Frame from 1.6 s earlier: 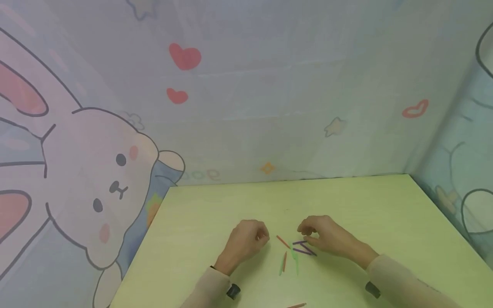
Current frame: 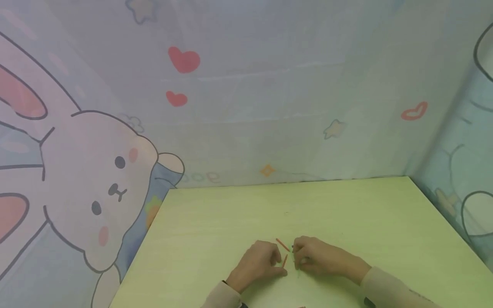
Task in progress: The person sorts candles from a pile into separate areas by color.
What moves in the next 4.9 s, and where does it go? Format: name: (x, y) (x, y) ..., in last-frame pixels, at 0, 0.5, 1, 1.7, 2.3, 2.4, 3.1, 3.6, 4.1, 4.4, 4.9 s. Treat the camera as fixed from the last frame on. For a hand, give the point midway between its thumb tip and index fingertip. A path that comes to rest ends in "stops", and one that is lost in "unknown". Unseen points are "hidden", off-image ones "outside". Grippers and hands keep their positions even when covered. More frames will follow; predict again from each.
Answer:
green candle: (280, 265) (280, 263) (279, 263) (273, 252) (229, 213) (224, 213) (206, 221) (203, 222) stops
green candle: (297, 269) (298, 269) (299, 269) (298, 268) (298, 269) (298, 269) (298, 268) (298, 268) (298, 269) (298, 268) (296, 245)
orange candle: (285, 262) (284, 262) (285, 274) stops
left hand: (279, 260) (275, 260) (272, 258) (266, 245) (228, 211) (222, 211) (204, 218) (201, 218) (201, 222) (202, 222) (206, 222)
right hand: (293, 262) (294, 261) (295, 260) (297, 260) (298, 261) (298, 261) (298, 260) (298, 261) (298, 261) (298, 261) (297, 243)

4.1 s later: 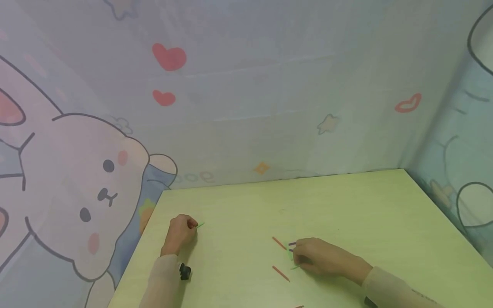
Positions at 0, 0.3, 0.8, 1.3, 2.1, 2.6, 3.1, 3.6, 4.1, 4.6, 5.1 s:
green candle: (295, 267) (295, 266) (292, 243) (289, 228) (271, 213) (268, 209) (261, 204) (261, 206) (260, 207) (256, 209) (245, 213)
green candle: (289, 252) (289, 252) (289, 252) (289, 252) (289, 252) hidden hidden hidden hidden (287, 264) (287, 265)
left hand: (197, 223) (197, 223) (201, 222) (219, 227) (275, 242) (289, 248) (287, 251) (286, 252) (279, 247) (278, 253) (277, 255)
right hand: (295, 260) (295, 259) (293, 241) (285, 224) (270, 212) (267, 208) (260, 203) (259, 204) (259, 205) (254, 207) (242, 211)

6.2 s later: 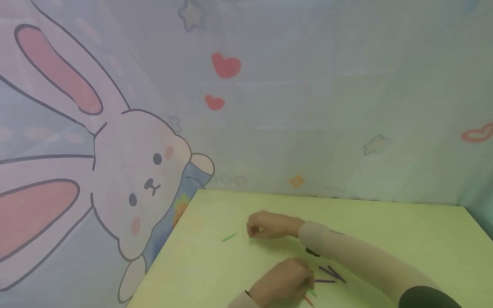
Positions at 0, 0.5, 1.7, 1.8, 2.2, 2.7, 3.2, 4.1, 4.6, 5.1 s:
green candle: (250, 239) (242, 241) (239, 246) stops
green candle: (312, 292) (312, 294) (312, 294) (312, 295) (312, 294) (312, 295) (312, 294) (311, 295) (312, 290) (295, 261)
left hand: (302, 278) (303, 278) (302, 280) (302, 280) (303, 281) (303, 280) (303, 280) (303, 281) (303, 276) (290, 253)
right hand: (251, 232) (242, 234) (239, 237) (238, 238) (238, 239) (240, 237) (246, 232) (286, 216) (313, 224) (322, 242)

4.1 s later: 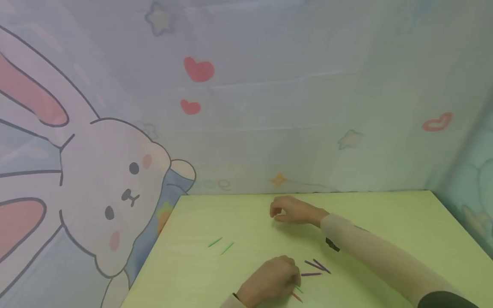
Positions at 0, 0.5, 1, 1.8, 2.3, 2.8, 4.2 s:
green candle: (299, 288) (299, 283) (281, 258) (244, 231) (224, 231) (219, 236) (219, 237)
purple candle: (310, 275) (310, 275) (310, 275) (310, 275) (310, 275) (311, 274) (312, 259)
left hand: (290, 276) (290, 271) (276, 250) (241, 227) (223, 228) (218, 230) (218, 232)
right hand: (270, 214) (296, 219) (305, 235) (310, 263) (310, 266) (309, 267) (312, 254)

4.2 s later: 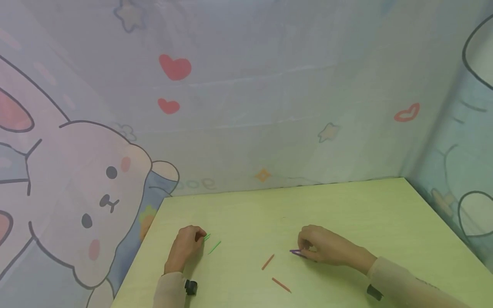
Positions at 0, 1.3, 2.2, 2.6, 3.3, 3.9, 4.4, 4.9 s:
purple candle: (297, 251) (295, 243) (290, 224) (286, 221) (283, 219) (280, 219) stops
purple candle: (300, 256) (300, 256) (300, 256) (300, 256) (304, 256) (306, 264) stops
purple candle: (309, 256) (309, 256) (309, 256) (309, 256) (309, 256) (306, 262) (303, 266) hidden
left hand: (205, 232) (241, 233) (288, 242) (293, 245) (294, 249) (297, 255) stops
right hand: (297, 245) (296, 239) (290, 221) (287, 218) (282, 216) (279, 216) stops

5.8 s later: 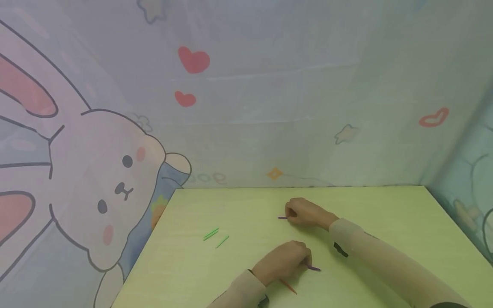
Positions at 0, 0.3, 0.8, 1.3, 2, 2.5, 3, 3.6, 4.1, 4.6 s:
purple candle: (313, 269) (313, 268) (314, 268) (300, 249) (283, 220) (284, 217) (287, 218) stops
purple candle: hidden hidden hidden (306, 266) (306, 266) (305, 265) (304, 265) (304, 265) (303, 258) (304, 240)
left hand: (302, 259) (302, 259) (302, 259) (290, 241) (275, 216) (278, 213) (282, 215) (281, 217) (279, 217) (277, 213)
right hand: (284, 215) (285, 215) (288, 214) (298, 217) (305, 249) (303, 258) (302, 257) (303, 257) (303, 251) (303, 236)

